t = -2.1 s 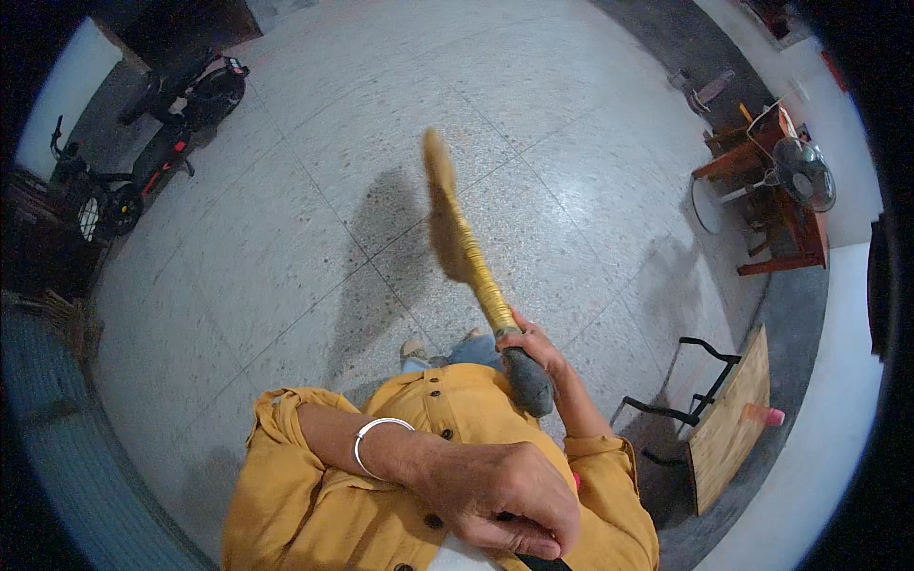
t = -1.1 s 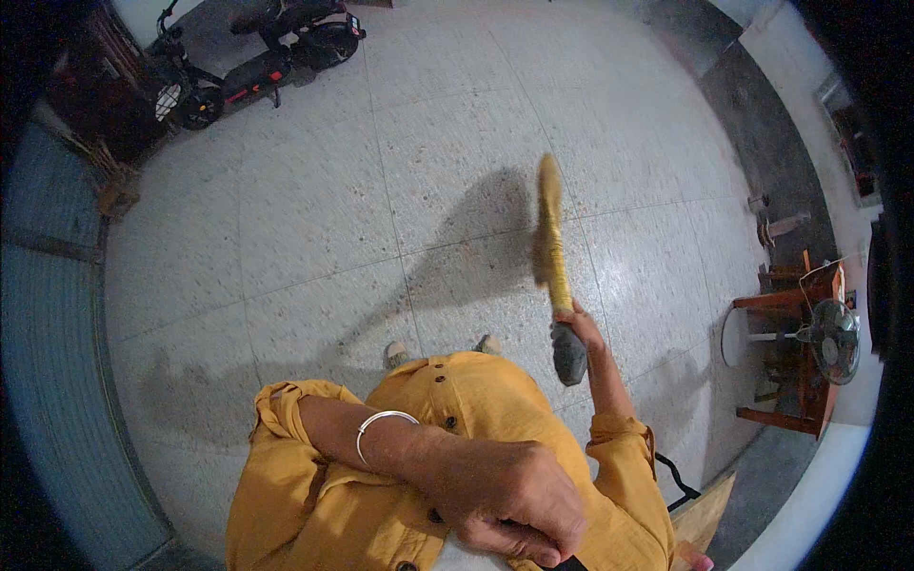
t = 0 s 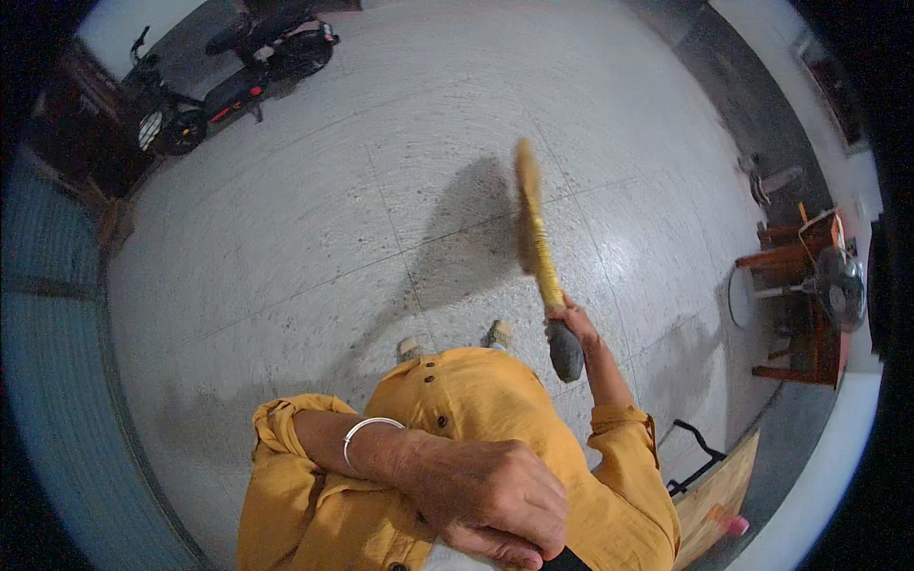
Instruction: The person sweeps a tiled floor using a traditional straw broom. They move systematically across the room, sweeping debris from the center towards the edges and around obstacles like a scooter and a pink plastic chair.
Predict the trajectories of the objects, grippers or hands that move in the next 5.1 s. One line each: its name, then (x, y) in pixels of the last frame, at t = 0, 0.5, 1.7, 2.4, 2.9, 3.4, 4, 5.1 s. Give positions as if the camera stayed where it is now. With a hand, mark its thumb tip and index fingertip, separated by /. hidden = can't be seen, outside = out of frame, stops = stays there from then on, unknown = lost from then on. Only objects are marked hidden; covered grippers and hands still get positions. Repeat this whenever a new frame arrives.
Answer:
straw broom with yellow handle: (541, 257) (541, 302) (600, 293) (652, 334) (610, 243) (477, 216) (506, 166) (531, 119)
left hand: (541, 570)/(540, 551) (578, 570)/(571, 554) (638, 511)/(627, 499) (693, 462)/(678, 453) (734, 428)/(721, 425) (725, 388)/(715, 387) (582, 120)/(576, 139) (667, 84)/(659, 99)
right hand: (549, 312)/(549, 295) (582, 364)/(578, 343) (576, 271)/(572, 274) (629, 315)/(624, 317) (591, 266)/(591, 267) (507, 263)/(497, 254) (522, 201)/(519, 201) (544, 136)/(537, 146)

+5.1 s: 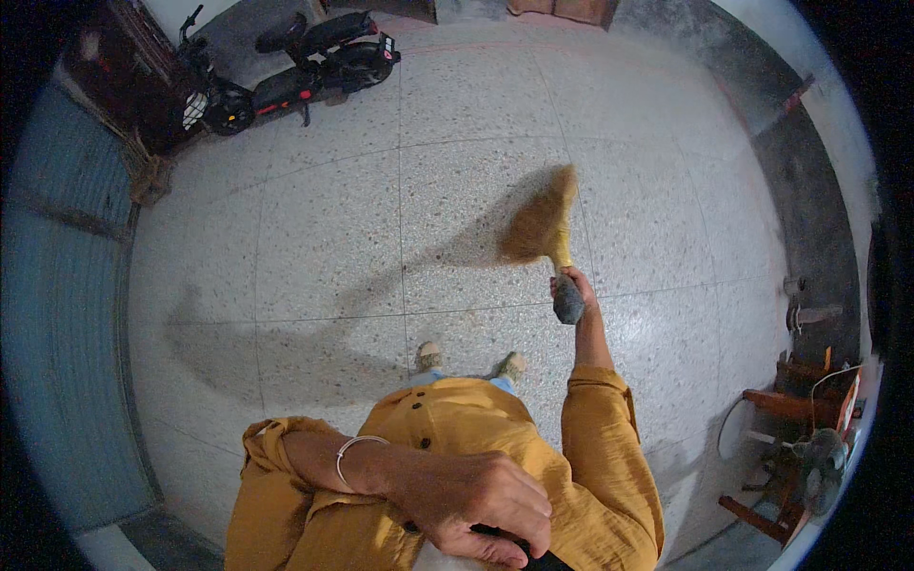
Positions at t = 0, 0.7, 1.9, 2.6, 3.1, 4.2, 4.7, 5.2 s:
straw broom with yellow handle: (557, 243) (525, 335) (610, 321) (638, 436) (647, 294) (672, 248) (664, 401) (686, 298)
left hand: outside/(528, 556) outside outside (667, 563)/(666, 554) (704, 500)/(706, 486) (756, 227)/(749, 231) (785, 287)/(784, 294) (800, 328)/(799, 333)
right hand: (564, 268)/(553, 275) (563, 397)/(560, 378) (610, 380)/(616, 361) (626, 404)/(618, 405) (632, 297)/(624, 298) (657, 273)/(649, 273) (649, 380)/(644, 383) (663, 301)/(661, 303)

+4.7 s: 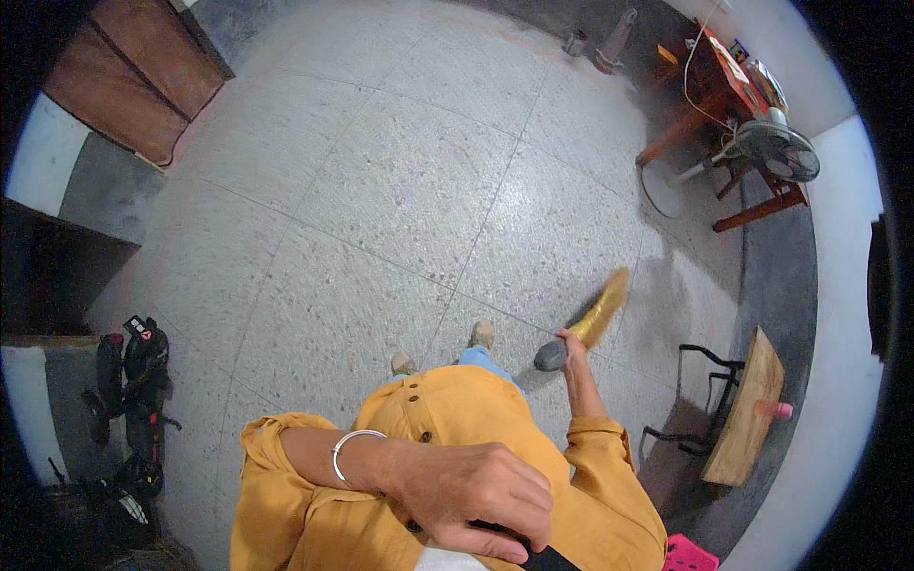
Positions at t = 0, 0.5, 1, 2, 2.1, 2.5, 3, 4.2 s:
straw broom with yellow handle: (588, 324) (509, 244) (600, 251) (375, 302) (355, 333) (370, 306) (314, 280) (245, 210)
left hand: (524, 559)/(535, 546) (617, 487)/(624, 474) (658, 448)/(659, 435) (549, 541)/(573, 534) (511, 564)/(544, 558) outside (244, 566)/(237, 560) (95, 172)/(117, 111)
right hand: (558, 327)/(558, 332) (494, 278)/(496, 277) (580, 276)/(582, 276) (444, 331)/(431, 320) (423, 348)/(414, 340) (433, 310)/(428, 309) (364, 301)/(357, 286) (278, 219)/(278, 220)

